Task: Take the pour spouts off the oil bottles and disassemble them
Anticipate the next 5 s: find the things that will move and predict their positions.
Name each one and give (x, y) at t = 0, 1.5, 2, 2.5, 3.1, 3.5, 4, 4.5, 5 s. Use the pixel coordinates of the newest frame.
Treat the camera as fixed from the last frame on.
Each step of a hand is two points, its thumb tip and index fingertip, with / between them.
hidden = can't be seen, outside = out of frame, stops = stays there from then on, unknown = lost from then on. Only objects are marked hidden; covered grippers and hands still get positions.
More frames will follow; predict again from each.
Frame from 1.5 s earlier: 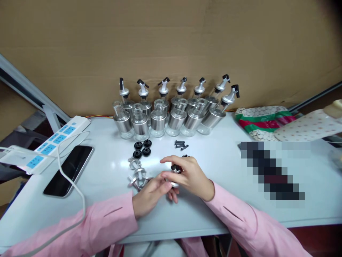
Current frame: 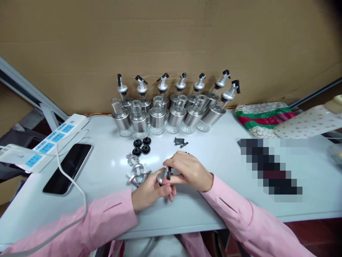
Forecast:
silver pour spout body: (162, 178) (167, 187) stops
black spout lever: (169, 173) (178, 157) (191, 147) (186, 145) (183, 143) (181, 143) stops
black spout lever: (184, 145) (184, 145) (184, 145) (184, 145) (181, 147) (181, 149) (178, 151) (181, 147) (179, 146)
left hand: (173, 189)/(174, 185) (183, 200)/(172, 193) stops
right hand: (163, 182)/(164, 170) (182, 150)/(185, 160) (195, 138)/(197, 147) (188, 147)/(187, 148) (187, 144)/(183, 141) (186, 143)/(182, 143) (189, 144)/(181, 148) (186, 146)/(183, 147) (183, 144)/(180, 145)

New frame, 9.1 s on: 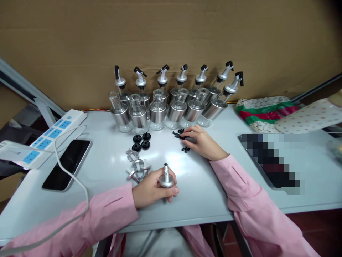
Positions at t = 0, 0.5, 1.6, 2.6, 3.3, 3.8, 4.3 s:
silver pour spout body: (166, 179) (166, 179) (170, 170) (170, 169) (170, 170) stops
small black spout cap: (166, 165) (166, 164) (170, 158) hidden hidden hidden hidden
left hand: (183, 191)/(173, 184) (181, 190)/(173, 184) (175, 176)/(177, 173) (173, 171)/(176, 174) (176, 177)/(176, 174) (173, 172)/(175, 177) (167, 169)/(175, 177)
right hand: (183, 140)/(179, 138) (184, 139)/(184, 140) (171, 160)/(173, 162) (172, 151)/(182, 165) (171, 152)/(181, 166) (169, 155)/(178, 170) (172, 156)/(177, 168)

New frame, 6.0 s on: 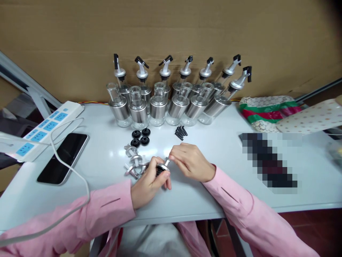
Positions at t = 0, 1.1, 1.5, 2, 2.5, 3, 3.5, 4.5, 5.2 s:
small black spout cap: hidden hidden (184, 138) (191, 138) (185, 145) (180, 147) (180, 147) (183, 148) (183, 149)
left hand: (167, 169)/(164, 171) (174, 171)/(166, 164) (170, 166)/(170, 168) stops
right hand: (170, 156)/(174, 164) (170, 159)/(181, 170) (185, 141)/(183, 139) (192, 139)/(191, 139) (192, 150)/(184, 145) (186, 151)/(180, 146) (182, 153)/(177, 146) (185, 152)/(180, 148) (179, 156)/(175, 148)

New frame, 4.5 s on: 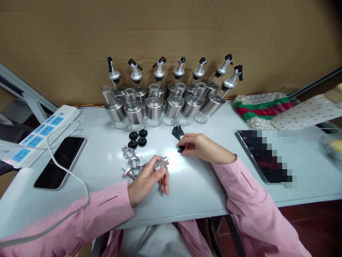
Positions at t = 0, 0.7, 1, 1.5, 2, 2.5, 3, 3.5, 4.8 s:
silver pour spout body: (160, 165) (161, 165) (163, 167) (159, 169) (168, 180) (171, 187) (158, 182) hidden (143, 156)
black round spout stopper: hidden hidden hidden (155, 174) (162, 183) (161, 190) (148, 182) (102, 153) (133, 144)
left hand: (167, 166)/(167, 167) (165, 165)/(167, 167) (163, 166)/(168, 172) (151, 157)/(158, 184) (163, 180)/(169, 195) (170, 199)/(154, 196) (146, 193)/(137, 188) (94, 166)/(104, 168) (136, 190)/(141, 154)
right hand: (183, 151)/(178, 148) (176, 156)/(172, 148) (165, 168)/(165, 166) (162, 169)/(159, 165) (174, 182)/(172, 169) (181, 195)/(179, 180) (163, 198)/(165, 182) unknown

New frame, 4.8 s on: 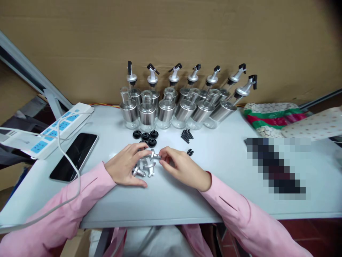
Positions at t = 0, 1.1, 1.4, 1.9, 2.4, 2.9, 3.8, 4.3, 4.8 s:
left hand: (146, 189)/(153, 154) (151, 176)/(154, 162) (150, 172)/(154, 162) (151, 178)/(156, 157) (145, 170)/(144, 144) (135, 157)/(136, 137) (118, 124)/(123, 116) (119, 125)/(123, 117) (123, 112)/(131, 109)
right hand: (161, 161)/(159, 159) (157, 166)/(155, 165) (158, 165)/(156, 165) (160, 167)/(155, 160) (156, 185)/(160, 140) (164, 134)/(157, 128) (177, 104)/(171, 100) (257, 90)/(266, 81) (249, 97)/(216, 101)

